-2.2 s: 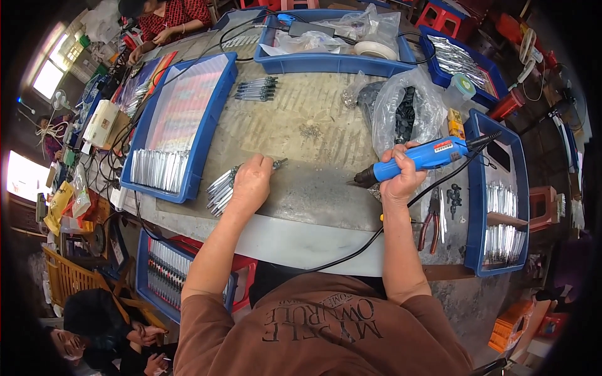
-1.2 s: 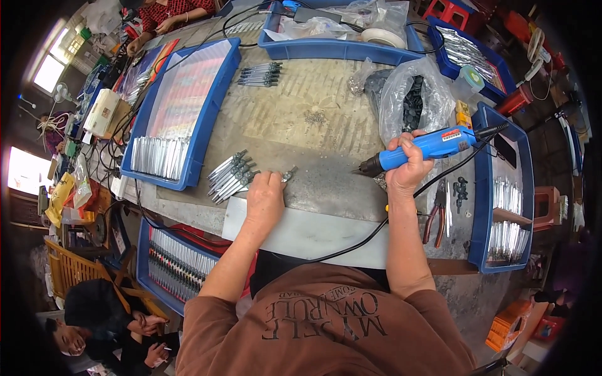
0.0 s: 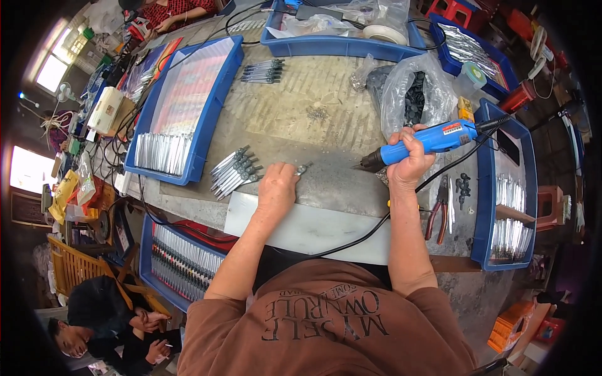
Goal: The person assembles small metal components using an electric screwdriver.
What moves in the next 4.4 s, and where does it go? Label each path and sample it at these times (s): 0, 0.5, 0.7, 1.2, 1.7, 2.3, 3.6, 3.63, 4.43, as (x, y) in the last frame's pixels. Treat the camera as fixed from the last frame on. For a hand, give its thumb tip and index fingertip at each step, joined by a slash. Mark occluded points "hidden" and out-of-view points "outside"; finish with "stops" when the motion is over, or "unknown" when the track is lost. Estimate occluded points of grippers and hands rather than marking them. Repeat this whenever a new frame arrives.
silver drawing compass with dark head: (297, 172) (293, 168) (292, 167) (283, 174) (293, 186) (296, 183) stops

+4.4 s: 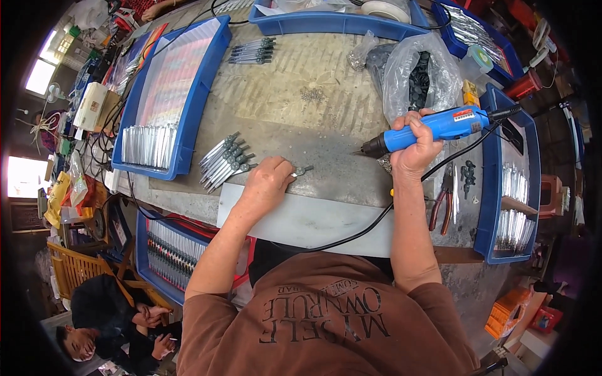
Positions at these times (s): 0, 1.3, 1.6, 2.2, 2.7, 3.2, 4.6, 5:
blue electric screwdriver: (435, 127) (435, 127) (436, 127) (373, 125) (360, 123) (324, 121) (389, 143) (388, 137)
silver drawing compass with dark head: (294, 173) (291, 173) (294, 173) (302, 172) (303, 172) (304, 173) (305, 156) (307, 155)
left hand: (291, 178)/(291, 171) (288, 178)/(287, 173) (291, 177)/(289, 171) (298, 176)/(295, 171) (299, 177)/(296, 173) (298, 176)/(298, 174) (299, 163)/(300, 157) (302, 162)/(301, 157)
right hand: (416, 121)/(422, 109) (415, 120)/(422, 109) (415, 120)/(423, 108) (329, 139)/(343, 111) (316, 140)/(331, 111) (288, 145)/(295, 121) (346, 147)/(366, 121) unknown

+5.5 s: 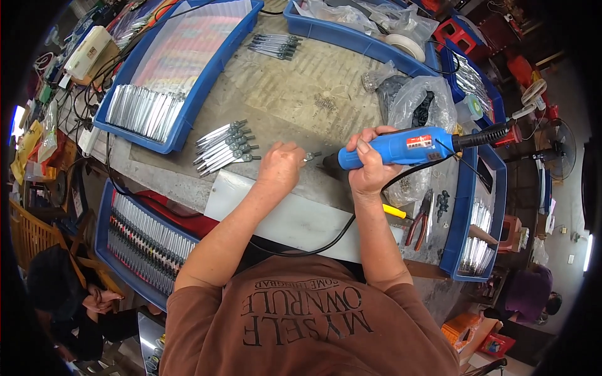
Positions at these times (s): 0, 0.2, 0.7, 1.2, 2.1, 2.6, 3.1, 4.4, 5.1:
blue electric screwdriver: (399, 149) (390, 134) (382, 126) (375, 122) (412, 148) (423, 154) (422, 156) stops
silver drawing compass with dark head: (306, 158) (307, 159) (307, 159) (308, 161) (310, 156) (225, 128) (231, 125) hidden hidden
silver drawing compass with dark head: hidden hidden hidden hidden hidden hidden hidden (274, 59) (273, 96)
right hand: (363, 142)/(381, 124) (355, 130)/(370, 115) (346, 125)/(361, 109) (337, 121)/(353, 106) (375, 139)/(394, 122) (406, 144)/(414, 133) (402, 147)/(410, 136) (400, 153)/(409, 142) (398, 152)/(407, 140)

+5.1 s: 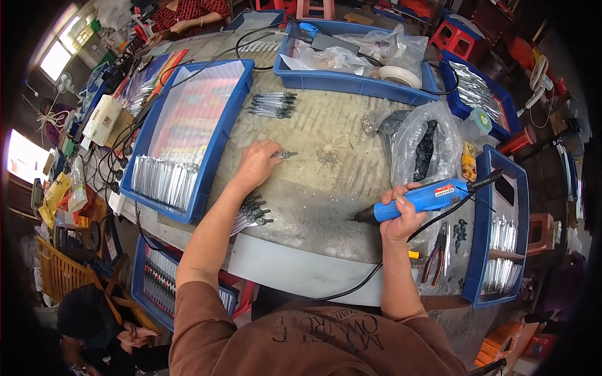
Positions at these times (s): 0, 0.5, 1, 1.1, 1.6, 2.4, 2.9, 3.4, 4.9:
blue electric screwdriver: (422, 199) (422, 198) (419, 196) (418, 196) (415, 194) (358, 167) (339, 160) (338, 167) (407, 191)
silver drawing compass with dark head: (279, 155) (294, 178) (299, 207) (298, 206) (299, 206) (307, 206) (306, 207) (306, 207) (312, 197)
left hand: (279, 160)/(279, 154) (292, 184)/(291, 177) (296, 213)/(294, 208) (296, 213)/(293, 207) (298, 211)/(293, 209) (303, 212)/(300, 210) (302, 212)/(301, 211) (300, 213)/(300, 212) (310, 202)/(307, 200)

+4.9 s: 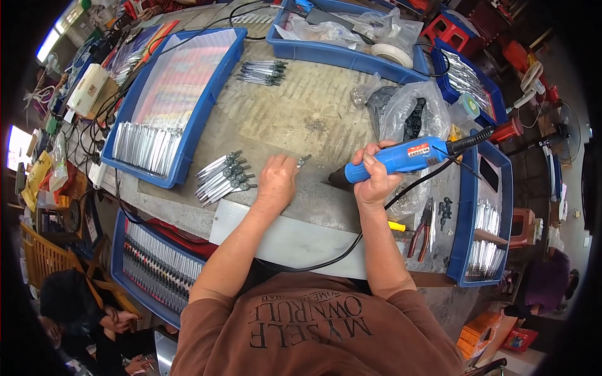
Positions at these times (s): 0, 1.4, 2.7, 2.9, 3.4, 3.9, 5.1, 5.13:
blue electric screwdriver: (397, 158) (386, 141) (320, 101) (303, 95) (383, 142) (414, 157) (416, 145) (415, 144)
silver drawing compass with dark head: (298, 164) (292, 161) (294, 164) (295, 163) (293, 161) (247, 144) (185, 228) (180, 235)
left hand: (296, 170)/(293, 167) (290, 167)/(286, 166) (292, 169)/(290, 168) (292, 168)/(290, 168) (292, 168)/(290, 164) (248, 151)/(244, 145) (187, 234)/(181, 228) (183, 241)/(177, 236)
right hand: (371, 156)/(383, 141) (354, 140)/(366, 123) (289, 116)/(301, 101) (279, 117)/(289, 103) (351, 139)/(369, 119) (392, 150)/(402, 139) (395, 137)/(401, 128) (396, 135)/(401, 127)

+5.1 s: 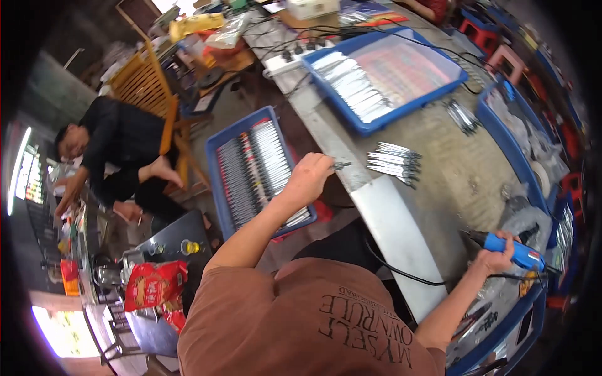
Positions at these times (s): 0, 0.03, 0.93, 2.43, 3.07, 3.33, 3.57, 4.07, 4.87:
silver drawing compass with dark head: (334, 166) (322, 168) (227, 183) (258, 231) (257, 236) (257, 236) (258, 236) (259, 237) hidden
left hand: (330, 172)/(331, 164) (319, 173)/(320, 166) (228, 187)/(226, 180) (256, 234)/(257, 228) (256, 237)/(257, 234) (255, 236)/(255, 234) (257, 234)/(261, 229) (254, 236)/(266, 231) (289, 207)/(297, 202)
right hand: (508, 235)/(514, 232) (510, 235)/(515, 232) (518, 237)/(520, 234) (519, 238)/(520, 236) (522, 237)/(520, 237) (521, 236)/(518, 237) (521, 236)/(518, 237) (521, 235)/(518, 236) (508, 238)/(512, 236)

